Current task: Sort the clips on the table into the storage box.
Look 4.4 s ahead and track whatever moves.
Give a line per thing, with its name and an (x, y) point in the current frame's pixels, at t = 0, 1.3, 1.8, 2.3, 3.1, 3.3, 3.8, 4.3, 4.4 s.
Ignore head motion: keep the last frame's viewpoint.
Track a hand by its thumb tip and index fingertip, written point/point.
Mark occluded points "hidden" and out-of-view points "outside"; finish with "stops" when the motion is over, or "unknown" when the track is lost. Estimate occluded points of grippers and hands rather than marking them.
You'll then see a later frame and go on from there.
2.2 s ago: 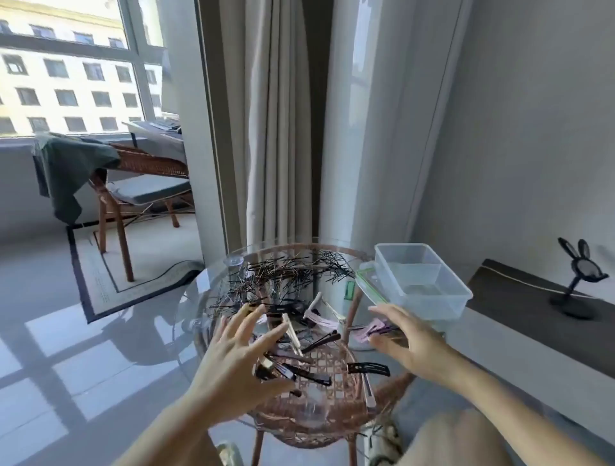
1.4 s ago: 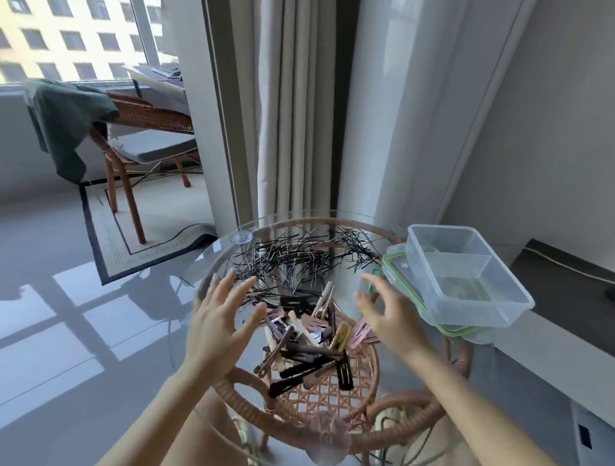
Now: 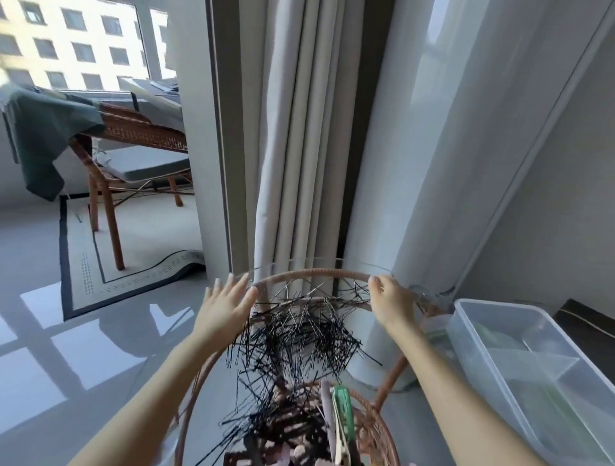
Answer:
clear plastic storage box: (533, 382) (533, 382) (533, 382) (533, 382) (562, 396) (570, 432) outside stops
pile of thin black hairpins: (293, 346) (293, 371) (308, 427) outside stops
pile of assorted hair clips: (293, 437) (293, 437) (293, 437) (315, 463) (307, 411) (306, 407) (313, 414) stops
left hand: (257, 290)/(248, 271) (300, 292)/(306, 284) (261, 348)/(264, 322) outside/(303, 456) outside outside outside/(323, 449) outside/(297, 465) outside
right hand: (372, 273)/(370, 291) (334, 289)/(325, 286) (390, 356)/(359, 340) outside/(376, 448) (515, 448)/(522, 405) outside/(523, 465) outside/(331, 443) (510, 445)/(503, 425) (562, 410)/(556, 400)

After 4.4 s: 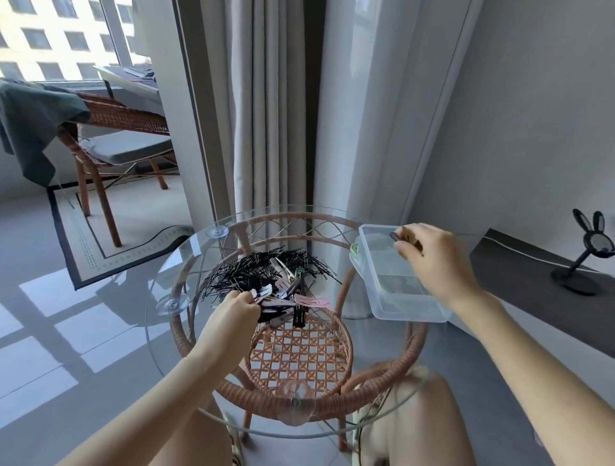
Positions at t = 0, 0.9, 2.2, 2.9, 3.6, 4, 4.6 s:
pile of assorted hair clips: (281, 298) (271, 296) (293, 291) (271, 297) (296, 310) stops
left hand: (253, 314)/(261, 312) (253, 272)/(253, 271) (359, 253)/(368, 250) (275, 325)/(273, 294) (282, 324)/(284, 294) (293, 331)/(299, 305) (289, 312)/(298, 302)
right hand: (397, 241)/(396, 239) (302, 299)/(301, 296) (415, 244)/(407, 240) (290, 308)/(276, 302) (350, 279)/(341, 274) (408, 272)/(411, 274) (293, 357)/(292, 295)

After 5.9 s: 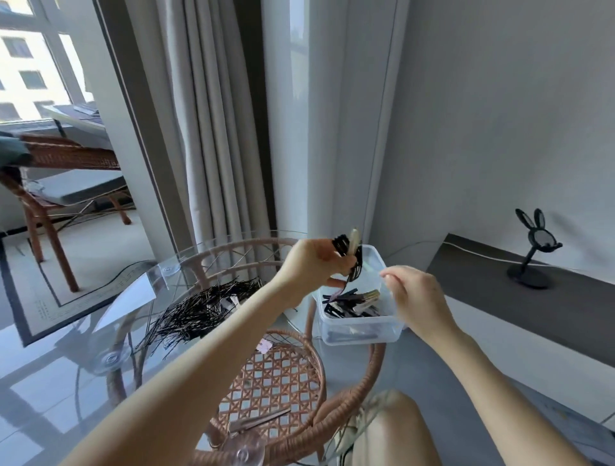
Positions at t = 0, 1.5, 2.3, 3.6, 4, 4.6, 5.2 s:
bunch of black hair clips: hidden (228, 326) (239, 324) (328, 277) (338, 299) (338, 299) hidden
cream hair clip: hidden hidden (298, 332) (366, 281) hidden hidden hidden
mauve and cream hair clips: (237, 307) (237, 307) (237, 307) (237, 307) (237, 307) (237, 309) (267, 301)
left hand: (354, 258)/(353, 261) (228, 337)/(231, 330) (255, 334)/(229, 336) (321, 272)/(322, 268) (275, 262)/(283, 258) (231, 319)/(230, 295) (230, 320)/(230, 314)
right hand: (393, 273)/(381, 275) (257, 337)/(239, 332) (285, 338)/(283, 323) (361, 287)/(355, 275) (341, 260)/(332, 256) (253, 308)/(246, 299) (280, 301)/(272, 293)

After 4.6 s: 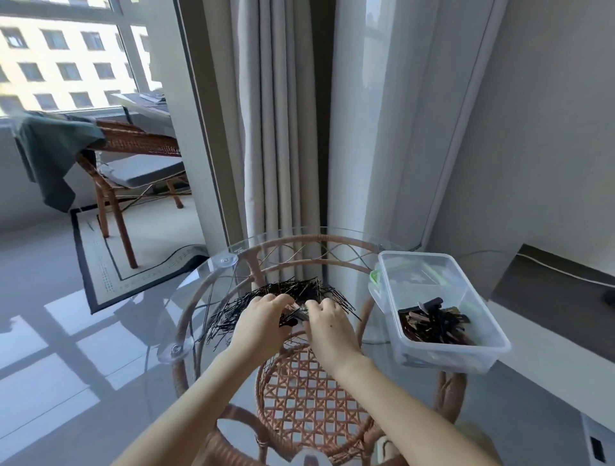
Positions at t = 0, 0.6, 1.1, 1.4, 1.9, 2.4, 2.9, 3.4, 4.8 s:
pile of thin black hairpins: (281, 298) (281, 298) (281, 298) (281, 298) (281, 298) (281, 298) (281, 298) (281, 298) (284, 315)
green hair clip: (317, 322) (317, 322) (317, 322) (317, 322) (317, 322) (317, 322) (317, 322) (303, 329) (420, 320)
mauve and cream hair clips: (298, 311) (335, 308) (360, 305) (360, 307) (392, 301) (450, 318) (457, 318) stops
left hand: (292, 322)/(291, 295) (291, 323)/(290, 316) (291, 295)/(280, 304) (296, 283)/(290, 297) (316, 305)/(307, 254) (421, 281)/(419, 275) (304, 291)/(306, 296) (239, 304)/(247, 295) (287, 270)/(291, 266)
right hand: (315, 312)/(307, 301) (351, 312)/(341, 301) (374, 313)/(361, 306) (371, 314)/(359, 308) (408, 306)/(396, 296) (472, 303)/(451, 305) (359, 304)/(357, 317) (297, 311)/(313, 314) (296, 273)/(305, 263)

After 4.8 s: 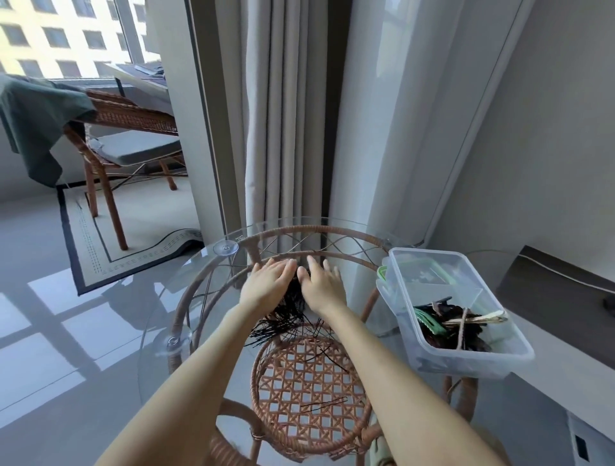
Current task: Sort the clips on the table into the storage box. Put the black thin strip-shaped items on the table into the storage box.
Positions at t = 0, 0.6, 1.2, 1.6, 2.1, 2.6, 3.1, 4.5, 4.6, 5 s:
clear plastic storage box: (455, 311) (455, 311) (428, 305) (449, 331) stops
pile of thin black hairpins: (288, 309) (293, 377) (298, 370) (296, 370) (288, 356) (286, 352) (303, 361) stops
small bunch of black hairpins: hidden hidden hidden hidden hidden (255, 401) (246, 386) (399, 321) (401, 324) (405, 318)
left hand: (293, 262)/(295, 257) (290, 312)/(303, 324) (295, 304)/(298, 306) (288, 319)/(280, 303) (273, 401)/(271, 335) (260, 378)/(267, 357) (254, 360)/(260, 348) (368, 290)/(369, 289) (376, 293)/(376, 305) (386, 289)/(380, 277)
right hand: (302, 266)/(311, 255) (311, 325)/(299, 319) (435, 330)/(433, 331) (405, 372)/(400, 331) (301, 391)/(311, 358) (332, 351)/(324, 348) (388, 290)/(389, 284) (431, 305)/(425, 320) (422, 310)/(424, 328) (427, 337)/(418, 330)

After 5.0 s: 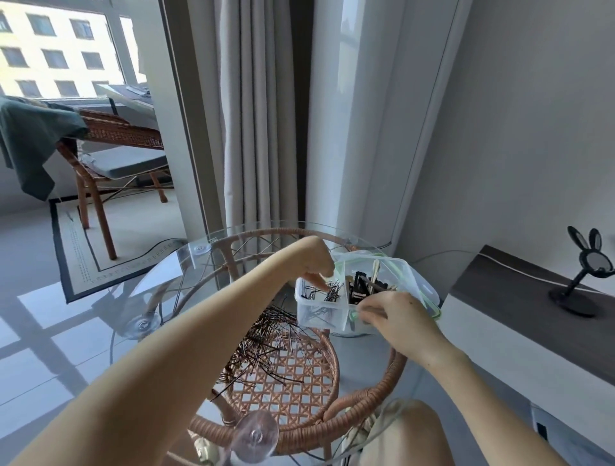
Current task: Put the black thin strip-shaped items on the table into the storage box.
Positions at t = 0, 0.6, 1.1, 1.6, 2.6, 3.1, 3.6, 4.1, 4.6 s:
pile of thin black hairpins: (259, 344) (241, 337) (238, 352) (248, 361) (244, 356) stops
small bunch of black hairpins: hidden hidden hidden hidden (294, 288) (328, 282) (339, 288) (339, 288) hidden
bunch of black hairpins: hidden hidden hidden hidden (217, 339) (216, 332) (220, 308) (283, 254) (343, 287)
left hand: (328, 274)/(326, 266) (226, 292)/(230, 287) (233, 299)/(247, 295) (235, 400)/(238, 325) (218, 354)/(235, 318) (218, 347)/(232, 314) (226, 306)/(236, 291) (280, 245)/(290, 238) (343, 262)/(344, 253)
right hand: (357, 312)/(352, 307) (267, 345)/(286, 304) (247, 305)/(241, 297) (251, 395)/(259, 323) (302, 290)/(300, 289) (334, 287)/(334, 296) (346, 265)/(353, 278) (371, 256)/(371, 270) (388, 268)/(398, 290)

